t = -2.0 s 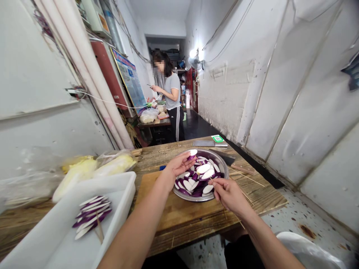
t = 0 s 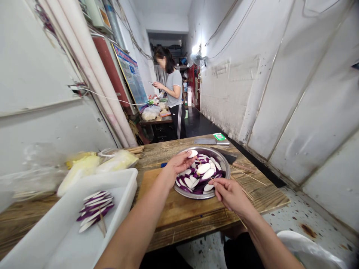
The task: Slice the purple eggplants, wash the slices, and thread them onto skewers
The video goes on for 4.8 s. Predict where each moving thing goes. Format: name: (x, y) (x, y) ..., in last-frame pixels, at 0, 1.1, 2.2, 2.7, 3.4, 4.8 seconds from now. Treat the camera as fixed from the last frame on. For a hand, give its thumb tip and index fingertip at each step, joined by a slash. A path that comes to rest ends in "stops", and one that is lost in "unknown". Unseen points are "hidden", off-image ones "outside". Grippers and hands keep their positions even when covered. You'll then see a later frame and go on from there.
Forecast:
bamboo skewer with eggplant slices: (209, 176) (210, 177) (209, 177) (209, 178) (210, 178) (224, 169)
oval eggplant slice: (192, 154) (192, 154) (194, 155) (195, 157) (197, 158) (217, 154)
left hand: (192, 153)/(192, 151) (192, 153)/(193, 152) (195, 154)/(197, 153) (196, 155)/(198, 153) (200, 157)/(200, 155) (204, 172)/(205, 172)
right hand: (213, 182)/(208, 183) (213, 184)/(208, 184) (212, 184)/(207, 184) (211, 184)/(205, 184) (212, 184)/(206, 186) (227, 176)/(221, 176)

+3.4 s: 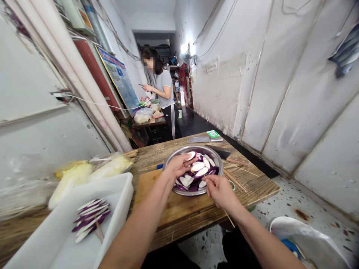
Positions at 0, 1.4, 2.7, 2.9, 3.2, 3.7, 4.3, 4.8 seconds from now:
bamboo skewer with eggplant slices: (203, 174) (216, 165) (205, 175) stops
oval eggplant slice: (190, 156) (209, 151) (194, 163) stops
left hand: (193, 155)/(193, 153) (198, 169)/(199, 170) (188, 152)/(187, 151) (189, 154)/(187, 150) (190, 154)/(186, 150) (188, 152)/(191, 152) stops
right hand: (206, 179)/(200, 182) (219, 171)/(214, 171) (209, 182)/(204, 185) (209, 182)/(204, 185) (208, 182)/(204, 184) stops

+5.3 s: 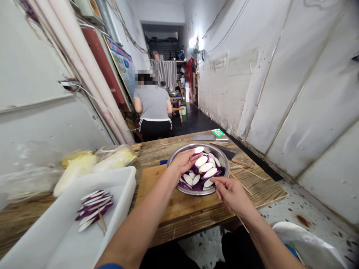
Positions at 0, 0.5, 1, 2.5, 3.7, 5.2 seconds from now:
bamboo skewer with eggplant slices: (210, 173) (211, 173) (210, 173) (212, 172) (211, 174) (223, 164)
oval eggplant slice: (201, 161) (201, 161) (201, 161) (203, 158) (203, 160) (215, 149)
oval eggplant slice: (199, 150) (199, 151) (200, 151) (203, 149) (201, 149) (216, 140)
left hand: (195, 151)/(197, 149) (196, 151)/(198, 149) (197, 152)/(200, 150) (202, 148)/(203, 147) (199, 148)/(201, 148) (218, 154)/(219, 153)
right hand: (214, 182)/(208, 182) (214, 181)/(208, 182) (214, 181)/(208, 183) (215, 182)/(210, 182) (215, 183)/(209, 182) (225, 176)/(218, 174)

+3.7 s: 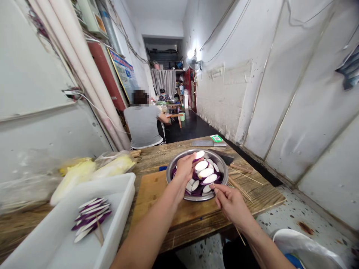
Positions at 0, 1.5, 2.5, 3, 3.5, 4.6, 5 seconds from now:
bamboo skewer with eggplant slices: (210, 179) (219, 169) (107, 192) (96, 217) (98, 211) stops
oval eggplant slice: (201, 165) (213, 154) (98, 177) hidden hidden hidden hidden
oval eggplant slice: (199, 155) (212, 146) (104, 166) (91, 200) hidden (101, 197) (101, 197)
thin bamboo skewer: hidden hidden hidden hidden hidden (243, 170) (227, 201)
left hand: (198, 154)/(199, 154) (216, 159)/(217, 159) (112, 181)/(111, 181) (103, 202)/(83, 213) (134, 178)/(130, 184) (204, 172)/(201, 174) (197, 157)/(197, 157)
right hand: (214, 188)/(207, 187) (223, 181)/(216, 179) unknown

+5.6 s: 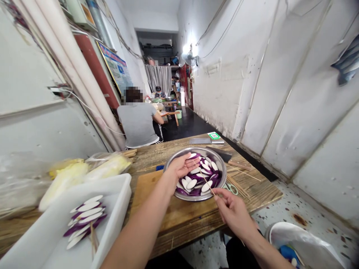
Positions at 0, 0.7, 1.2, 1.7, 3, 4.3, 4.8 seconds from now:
right hand: (213, 196)/(209, 192) (210, 194)/(207, 188) (210, 194)/(207, 188) (208, 192)/(204, 186) (204, 168)/(199, 163) stops

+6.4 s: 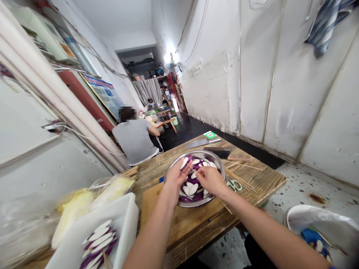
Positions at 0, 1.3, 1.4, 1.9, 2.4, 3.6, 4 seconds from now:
thin bamboo skewer: (210, 188) (212, 176) (212, 176) (211, 186) stops
long oval eggplant slice: (185, 162) (203, 158) (203, 159) (194, 167) (192, 170) (191, 174) (191, 173)
small oval eggplant slice: hidden (195, 166) (191, 160) (185, 157) (184, 161) (179, 157) (179, 157)
left hand: (185, 160)/(185, 159) (196, 169)/(196, 165) (191, 163)/(192, 161) (187, 159)/(185, 155) (184, 157)/(183, 154) (178, 157)/(178, 157) (177, 158)/(178, 156)
right hand: (197, 173)/(197, 177) (208, 162)/(206, 169) (207, 162)/(206, 169) (199, 169)/(201, 176) (197, 171)/(200, 177) (195, 174)/(198, 180) (196, 174)/(198, 180)

